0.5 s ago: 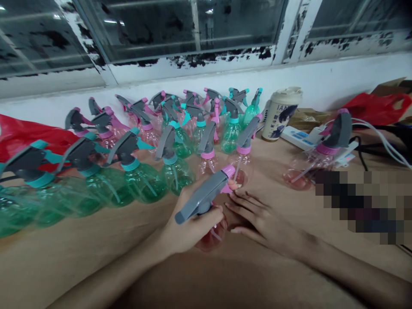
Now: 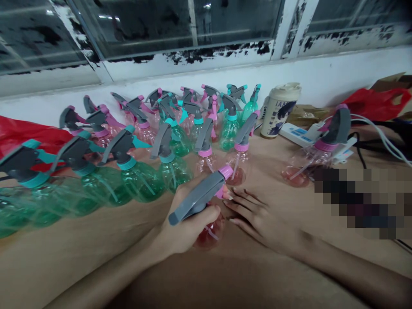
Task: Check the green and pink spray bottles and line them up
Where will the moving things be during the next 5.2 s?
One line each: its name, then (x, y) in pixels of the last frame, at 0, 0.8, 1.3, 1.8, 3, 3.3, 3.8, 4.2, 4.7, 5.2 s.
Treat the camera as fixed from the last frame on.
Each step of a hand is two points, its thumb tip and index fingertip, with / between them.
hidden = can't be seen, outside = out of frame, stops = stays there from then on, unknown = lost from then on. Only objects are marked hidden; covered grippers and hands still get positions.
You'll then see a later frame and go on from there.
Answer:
pink spray bottle with grey trigger: (205, 213) (204, 215) (204, 215) (204, 216) (205, 218) (204, 219) (206, 220) (225, 235) (288, 206) (281, 156)
left hand: (212, 203)/(210, 205) (214, 206)/(209, 208) (214, 207)/(211, 206) (213, 209)/(216, 206) (217, 208)/(229, 204) (215, 209)/(220, 214) (219, 204)/(230, 202) (247, 223)/(243, 194) (293, 234)/(266, 182) (230, 222)/(231, 210)
right hand: (236, 222)/(226, 204) (235, 224)/(225, 204) (235, 224)/(224, 203) (235, 225)/(225, 203) (235, 225)/(225, 204) (235, 224)/(226, 204) (236, 225)/(225, 208) (247, 292)/(233, 221) (284, 226)/(285, 193) (270, 173)/(282, 153)

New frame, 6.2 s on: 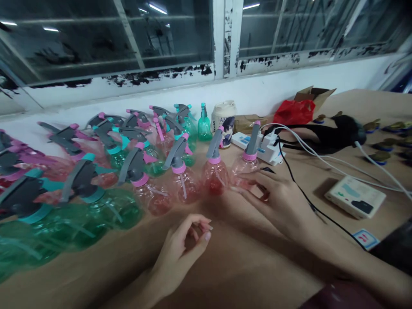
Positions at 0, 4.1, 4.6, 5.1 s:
pink spray bottle with grey trigger: (247, 163) hidden (133, 264) (129, 267)
right hand: (240, 187)/(238, 176) (185, 245)/(175, 236) (186, 246)/(176, 236) (186, 249)/(177, 237)

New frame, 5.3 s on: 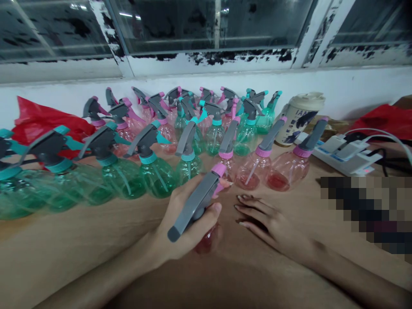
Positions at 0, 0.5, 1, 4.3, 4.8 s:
left hand: (216, 203)/(221, 203) (214, 202)/(218, 205) (221, 200)/(225, 191) unknown

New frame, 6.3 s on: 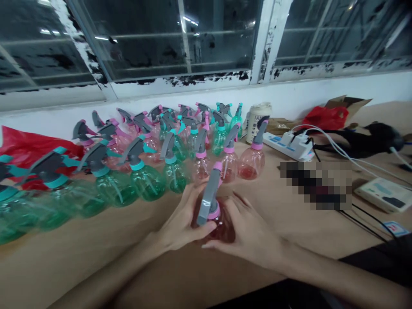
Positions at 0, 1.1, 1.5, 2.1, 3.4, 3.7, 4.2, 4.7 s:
pink spray bottle with grey trigger: (215, 215) (279, 151) (276, 149) (276, 153) stops
right hand: (208, 245)/(215, 209) (282, 161)/(282, 150) (277, 160)/(280, 145) (319, 201)/(339, 182) (268, 209)/(274, 184) (159, 260)/(161, 225) outside/(55, 292) outside

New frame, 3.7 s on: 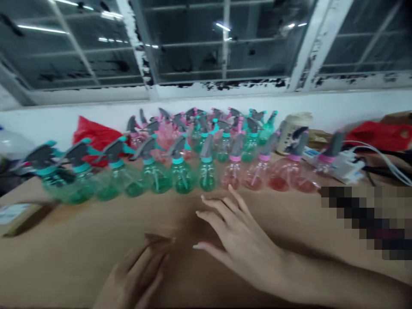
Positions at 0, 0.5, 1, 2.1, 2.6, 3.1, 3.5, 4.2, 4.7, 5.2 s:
green spray bottle with grey trigger: (53, 178) (53, 178) (50, 191) (148, 231) (211, 207) (220, 200) (219, 199) (217, 197) stops
left hand: (161, 265)/(174, 247) (14, 236)/(17, 232) (58, 174)/(63, 171) (159, 222)/(155, 211) (229, 199)/(227, 183) (227, 192)/(243, 177) (228, 189)/(238, 185) (224, 191)/(229, 192) stops
right hand: (199, 246)/(200, 215) (109, 272)/(111, 249) (114, 283)/(103, 285) (162, 260)/(162, 212) (210, 240)/(212, 200) (230, 243)/(222, 198) (234, 240)/(225, 201) (234, 235)/(225, 204) (233, 230)/(224, 205) (233, 230)/(225, 203)

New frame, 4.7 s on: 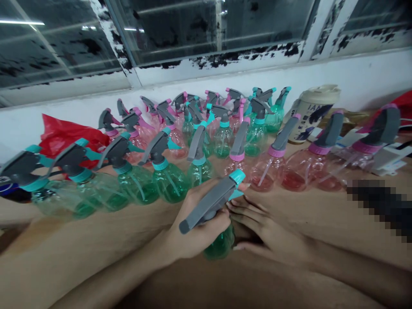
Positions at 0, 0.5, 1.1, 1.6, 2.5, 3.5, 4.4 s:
left hand: (223, 212)/(225, 214) (224, 209)/(228, 213) (223, 208)/(236, 207) (224, 206)/(223, 211) (223, 205)/(232, 208) (230, 200)/(232, 198) (229, 197)/(230, 197)

